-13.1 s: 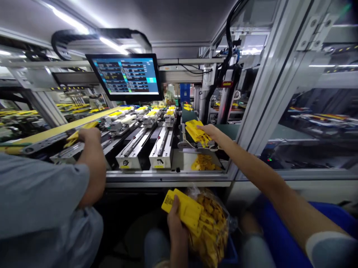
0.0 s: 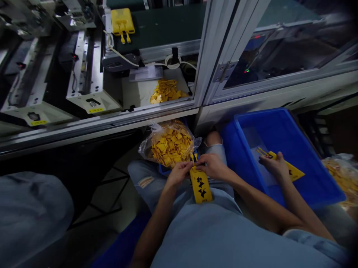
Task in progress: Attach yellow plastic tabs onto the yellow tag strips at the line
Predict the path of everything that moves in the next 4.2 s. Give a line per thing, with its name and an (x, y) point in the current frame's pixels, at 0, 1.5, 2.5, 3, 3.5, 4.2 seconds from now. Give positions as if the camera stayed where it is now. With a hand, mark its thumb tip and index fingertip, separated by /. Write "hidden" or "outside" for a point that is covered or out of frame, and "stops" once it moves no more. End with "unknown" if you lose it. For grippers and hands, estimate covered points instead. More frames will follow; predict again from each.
yellow tag with black lettering: (200, 185) (203, 186) (131, 105) (120, 96) stops
yellow tag with black lettering: (122, 21) (122, 21) (122, 21) (122, 21) (114, 23) (151, 75)
small yellow plastic tab: (195, 166) (198, 172) hidden hidden hidden hidden
small yellow plastic tab: hidden hidden hidden hidden (174, 153) (194, 138)
left hand: (194, 163)/(198, 168) (201, 174)/(200, 173) (132, 112)/(129, 109) (123, 105)/(124, 105) (122, 26)/(118, 29) (143, 79)/(146, 67)
right hand: (197, 167)/(194, 166) (200, 174)/(207, 172) (181, 151)/(178, 149) (178, 152)/(175, 150) (171, 156)/(172, 156) (193, 141)/(192, 133)

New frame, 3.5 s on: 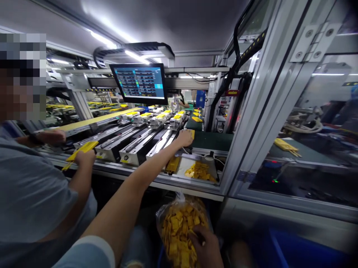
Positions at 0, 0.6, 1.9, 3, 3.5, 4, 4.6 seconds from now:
yellow tag with black lettering: (191, 135) (199, 161) outside outside (179, 174) (178, 163) (180, 162)
small yellow plastic tab: (193, 233) (218, 226) outside (201, 254) hidden hidden hidden
left hand: (194, 139)/(192, 138) (196, 164)/(199, 159) outside outside (177, 179)/(175, 176) (173, 168)/(176, 168) (202, 138)/(202, 139)
right hand: (190, 234)/(190, 235) (216, 227)/(217, 219) outside (203, 250)/(208, 262) (195, 233)/(195, 234) (198, 235)/(198, 238) (205, 245)/(201, 239)

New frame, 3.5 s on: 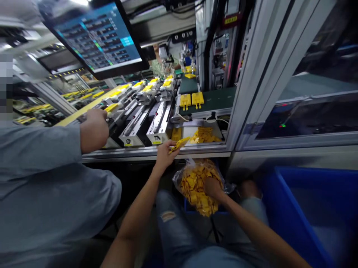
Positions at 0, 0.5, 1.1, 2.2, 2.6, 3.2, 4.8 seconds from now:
yellow tag with black lettering: (180, 144) (178, 133) (179, 132) (179, 132) hidden hidden hidden
yellow tag with black lettering: (197, 98) (197, 98) (196, 96) (234, 215) (239, 230) (239, 230) (184, 133)
small yellow plastic tab: hidden hidden (217, 189) (246, 179) (235, 207) (236, 207) hidden
left hand: (179, 149)/(177, 146) (174, 139)/(177, 139) (197, 100)/(197, 101) (234, 193)/(230, 195) (236, 203)/(237, 212) (237, 206)/(238, 214) (182, 139)/(185, 136)
right hand: (207, 185)/(206, 185) (209, 186)/(209, 189) (216, 192)/(212, 188) (247, 180)/(248, 179) (235, 206)/(236, 205) (243, 210)/(244, 211) (206, 179)/(204, 180)

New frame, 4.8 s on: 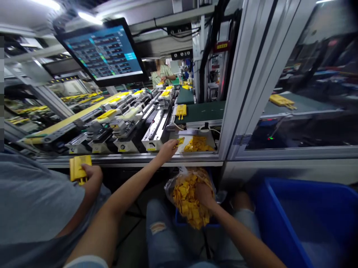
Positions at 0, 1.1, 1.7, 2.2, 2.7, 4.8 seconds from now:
yellow tag with black lettering: (179, 141) (171, 143) (171, 143) (171, 143) (171, 143) hidden
yellow tag with black lettering: (181, 110) (179, 111) (199, 130) (223, 246) (226, 245) (171, 141)
small yellow plastic tab: hidden (213, 199) (232, 190) (227, 203) (223, 219) hidden
left hand: (176, 148)/(179, 144) (192, 113)/(184, 117) (198, 134)/(200, 130) (227, 222)/(225, 225) (223, 218)/(225, 225) (167, 146)/(170, 145)
right hand: (199, 189)/(197, 190) (212, 200)/(211, 199) (230, 191)/(233, 189) (228, 204)/(229, 201) (226, 224)/(223, 222) unknown

